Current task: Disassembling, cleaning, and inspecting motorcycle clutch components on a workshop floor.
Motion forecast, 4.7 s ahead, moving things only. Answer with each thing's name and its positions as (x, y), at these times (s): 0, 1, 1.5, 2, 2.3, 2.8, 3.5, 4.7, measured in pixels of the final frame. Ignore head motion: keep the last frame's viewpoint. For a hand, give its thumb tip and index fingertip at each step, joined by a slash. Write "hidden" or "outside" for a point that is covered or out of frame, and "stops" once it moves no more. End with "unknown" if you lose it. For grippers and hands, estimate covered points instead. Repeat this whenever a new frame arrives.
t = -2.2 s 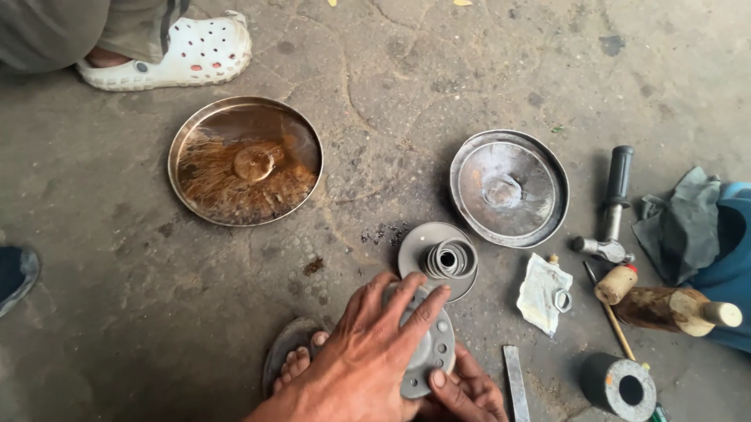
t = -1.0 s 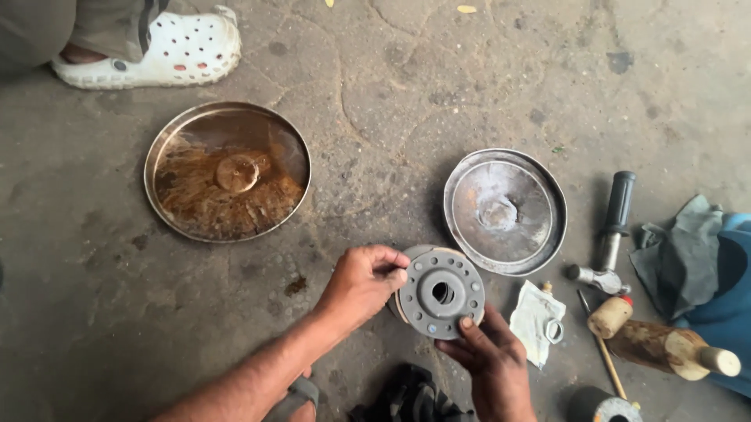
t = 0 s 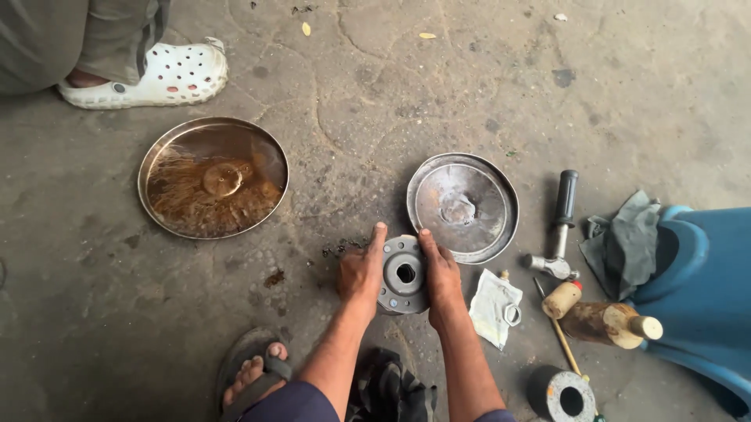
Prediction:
gray perforated clutch plate: (405, 274) (420, 286) (422, 285) stops
large steel hex nut: (512, 314) (523, 291) (530, 276) hidden hidden hidden hidden hidden
left hand: (381, 224)/(379, 260) (407, 240)/(379, 256) (405, 244)/(381, 258) (391, 236)/(387, 278) (391, 243)/(383, 269) (388, 241)/(380, 252) (390, 241)/(385, 252) (391, 241)/(387, 258)
right hand: (426, 230)/(422, 241) (512, 313)/(535, 303) (543, 257)/(535, 253) (479, 217)/(473, 239) (457, 234)/(458, 246) (458, 230)/(463, 243) (464, 242)/(459, 261) (469, 238)/(472, 256)

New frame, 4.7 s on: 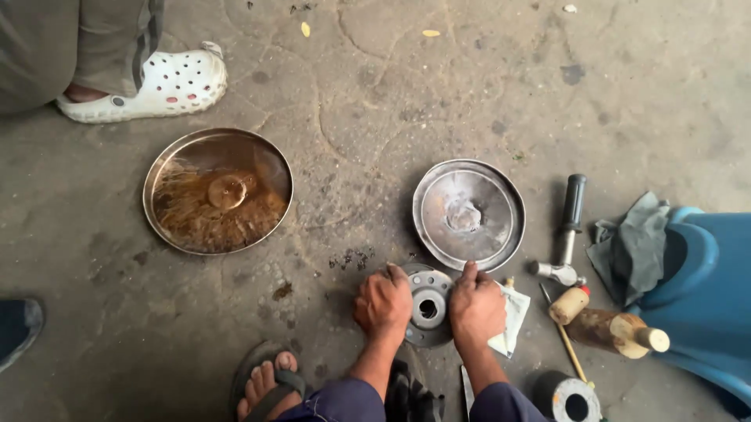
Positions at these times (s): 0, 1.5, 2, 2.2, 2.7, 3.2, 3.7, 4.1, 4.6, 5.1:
gray perforated clutch plate: (427, 307) (436, 311) (438, 313) (441, 317) (435, 316) (432, 311) (421, 305) (423, 311) (418, 306) (422, 312)
large steel hex nut: hidden hidden hidden hidden hidden hidden (504, 292) (466, 269) (534, 258) (493, 284)
left hand: (392, 264)/(387, 278) (425, 278)/(391, 266) (424, 278)/(401, 265) (425, 280)/(406, 268) (423, 285)/(413, 276) (394, 270)/(384, 269) (381, 273)/(379, 277) (381, 281)/(378, 285) (380, 285)/(376, 287) (379, 282)/(372, 279)

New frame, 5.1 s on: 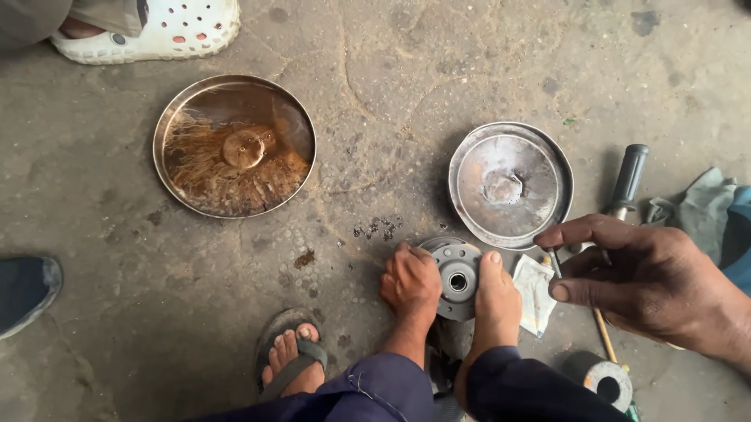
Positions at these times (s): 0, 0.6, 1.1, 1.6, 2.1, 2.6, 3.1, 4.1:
large steel hex nut: (555, 264) (563, 276) (480, 261) (453, 272) stops
right hand: (559, 287)/(551, 249) (561, 306)/(551, 258) (481, 283)/(475, 242) (459, 289)/(451, 257) (452, 293)/(452, 262) (450, 294)/(455, 257) (454, 293)/(459, 263) (459, 295)/(447, 262)

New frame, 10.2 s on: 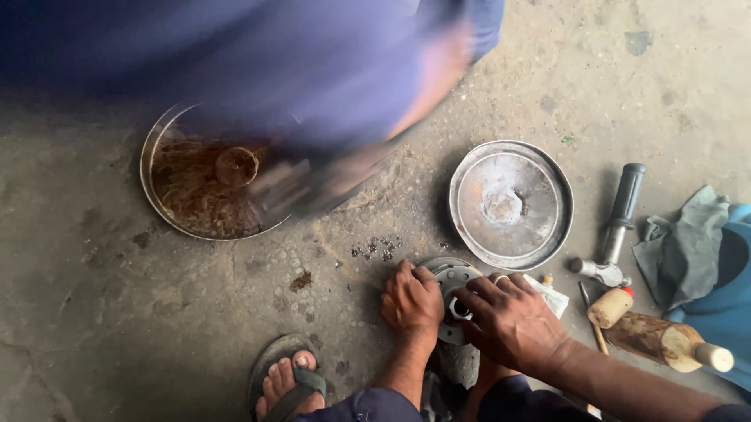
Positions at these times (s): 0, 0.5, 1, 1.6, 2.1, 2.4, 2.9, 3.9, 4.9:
right hand: (466, 331)/(458, 291) (466, 332)/(460, 294) (457, 328)/(468, 299) (462, 331)/(465, 287) (471, 332)/(452, 294) (463, 329)/(456, 295) (456, 326)/(474, 297) (469, 329)/(467, 291) (465, 333)/(484, 292)

